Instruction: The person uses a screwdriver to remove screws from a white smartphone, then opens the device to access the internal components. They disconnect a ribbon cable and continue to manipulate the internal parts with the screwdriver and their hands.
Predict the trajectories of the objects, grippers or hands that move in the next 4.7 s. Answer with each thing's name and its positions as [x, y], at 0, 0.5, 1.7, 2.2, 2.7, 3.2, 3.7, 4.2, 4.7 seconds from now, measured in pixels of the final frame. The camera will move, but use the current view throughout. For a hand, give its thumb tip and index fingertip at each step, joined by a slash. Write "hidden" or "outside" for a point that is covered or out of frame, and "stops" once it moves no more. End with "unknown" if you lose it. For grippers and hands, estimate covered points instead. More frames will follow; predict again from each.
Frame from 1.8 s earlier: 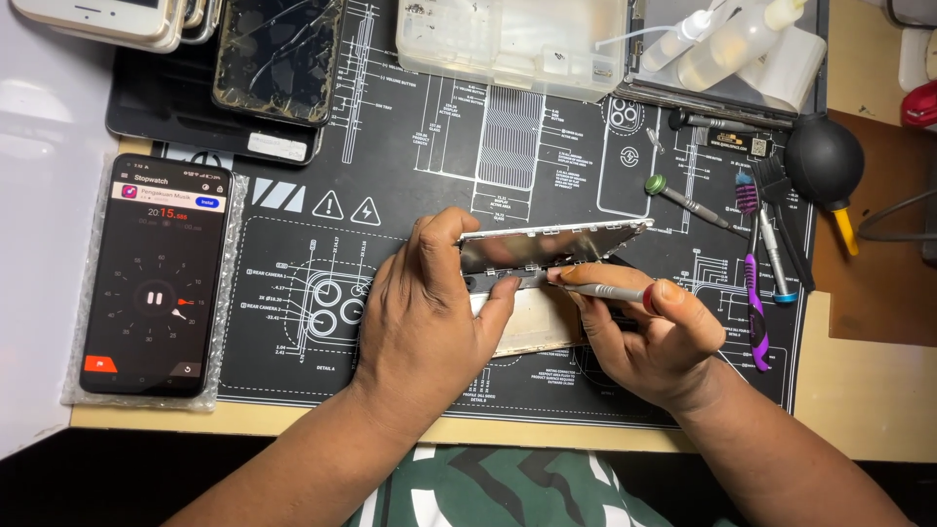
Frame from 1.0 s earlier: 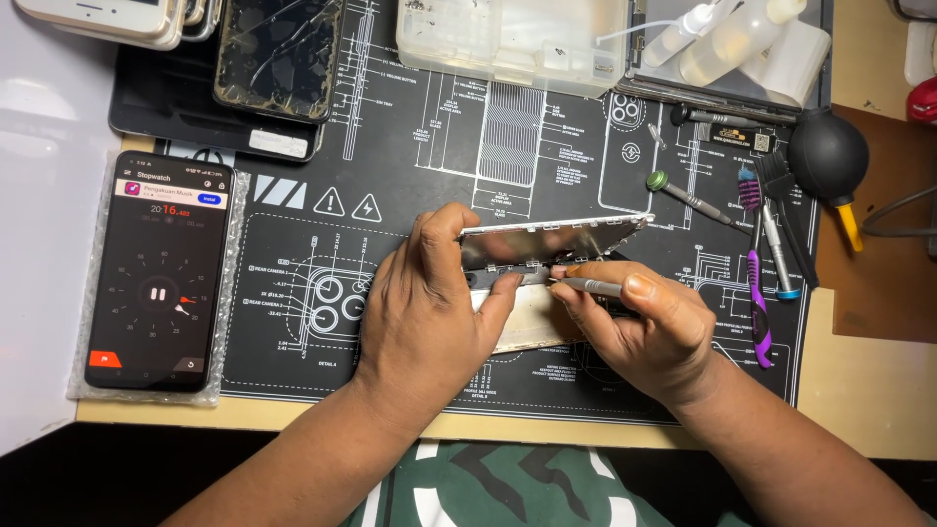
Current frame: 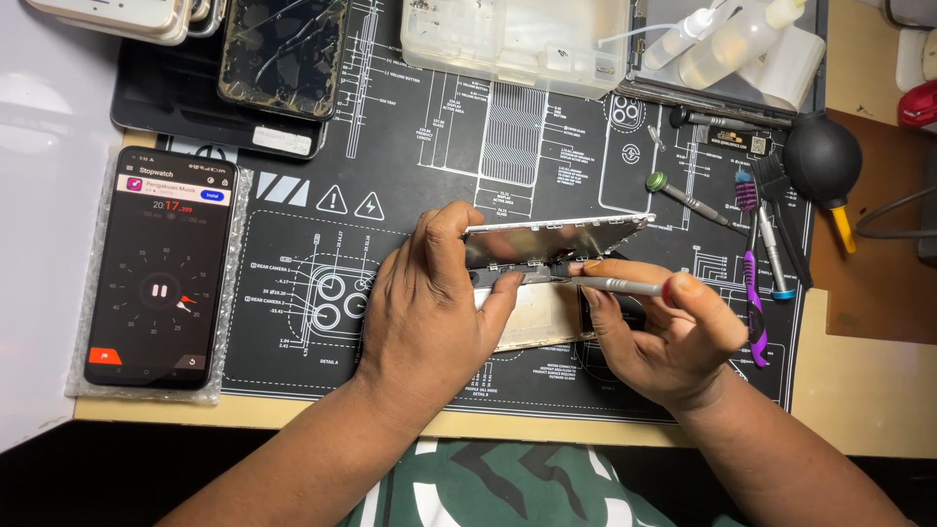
silver screwdriver with red cap: [618, 285] [597, 289] [574, 287] [569, 296] [557, 287] [557, 289] [555, 287] [570, 285] [816, 126]
left hand: [509, 274]/[472, 226] [508, 275]/[473, 224] [498, 286]/[472, 226] [497, 287]/[473, 227] [493, 290]/[472, 226] [497, 288]/[472, 226] [500, 287]/[471, 227] [498, 287]/[475, 228] [476, 280]/[479, 260]
right hand: [600, 293]/[671, 292] [581, 297]/[647, 297] [564, 298]/[628, 299] [560, 302]/[614, 300] [556, 302]/[588, 292] [561, 297]/[589, 292] [547, 316]/[585, 288] [561, 298]/[612, 290] [752, 146]/[730, 153]

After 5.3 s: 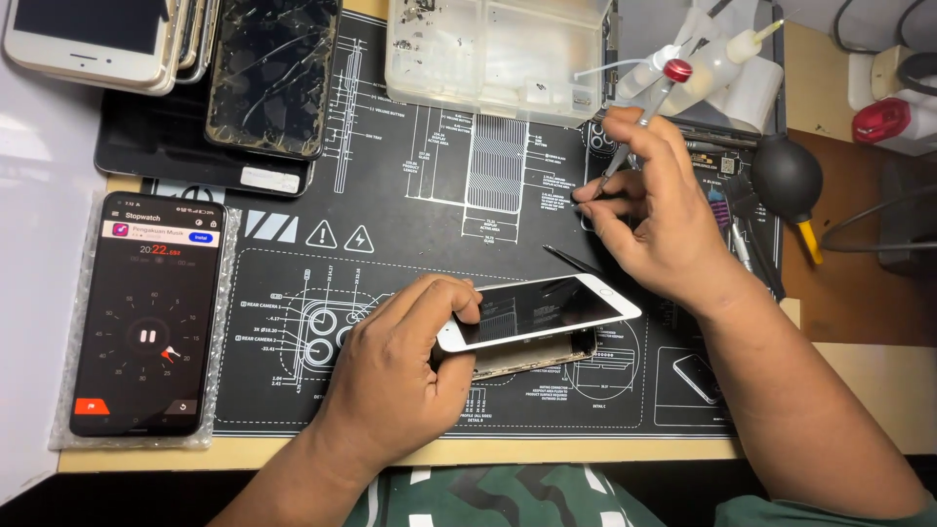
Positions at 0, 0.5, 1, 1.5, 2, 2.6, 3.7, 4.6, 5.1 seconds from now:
opened white smartphone: [530, 325] [533, 326] [534, 326] [520, 306] stops
silver screwdriver with red cap: [632, 138] [660, 198] [663, 195] [774, 222] [589, 259] [578, 258] [586, 282] [667, 383] [625, 375]
left hand: [435, 355]/[467, 325] [434, 350]/[468, 323] [437, 351]/[472, 321] [450, 296]/[448, 246] [491, 320]/[482, 302] [488, 313]/[479, 309] [447, 297]/[450, 237] [449, 293]/[459, 238] [448, 295]/[451, 240]
right hand: [593, 204]/[604, 131] [626, 230]/[767, 162] [624, 220]/[733, 149] [673, 246]/[866, 175] [551, 285]/[673, 192] [541, 289]/[657, 192] [556, 304]/[648, 248] [629, 364]/[635, 347] [596, 357]/[593, 335]

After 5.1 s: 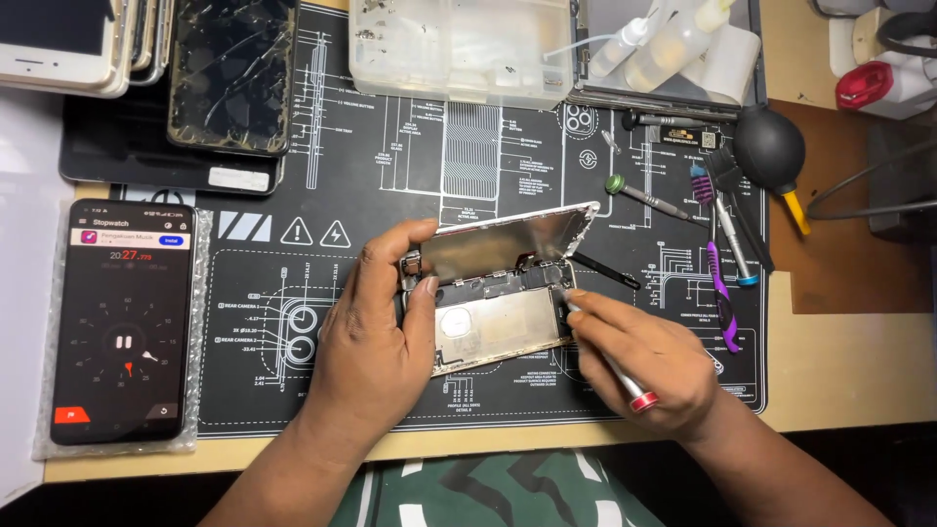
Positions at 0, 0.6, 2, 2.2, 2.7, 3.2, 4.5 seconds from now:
silver screwdriver with red cap: [608, 356] [605, 345] [560, 361] [596, 309] [574, 305] stops
left hand: [425, 284]/[423, 229] [422, 286]/[427, 229] [421, 291]/[443, 250] [465, 330]/[460, 299] [469, 319]/[464, 310] [469, 317]/[470, 308] [475, 322]/[468, 305]
right hand: [579, 339]/[575, 318] [578, 329]/[571, 311] [531, 373]/[526, 348] [578, 315]/[570, 300] [557, 313]/[546, 297] [558, 313]/[558, 296] [560, 316]/[561, 302]

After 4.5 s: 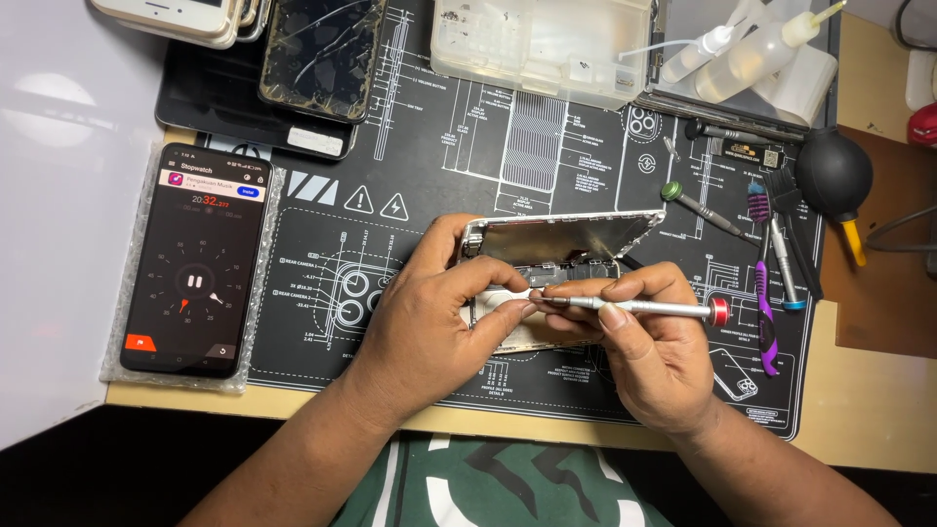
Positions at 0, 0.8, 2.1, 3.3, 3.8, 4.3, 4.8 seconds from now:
opened white smartphone: [548, 275] [544, 276] [539, 278] [545, 277] [545, 278] [551, 278] [567, 295]
silver screwdriver with red cap: [632, 306] [609, 307] [574, 277] [567, 275] [564, 279] [618, 279] [826, 210]
left hand: [524, 307]/[520, 290] [474, 281]/[506, 274] [479, 274]/[498, 200] [485, 271]/[499, 200] [483, 272]/[500, 202] [481, 268]/[500, 202] [480, 313]/[514, 283]
right hand: [611, 311]/[614, 297] [587, 312]/[586, 296] [597, 291]/[587, 271] [574, 278]/[591, 253] [579, 287]/[585, 263] [614, 302]/[665, 248] [806, 217]/[836, 198]

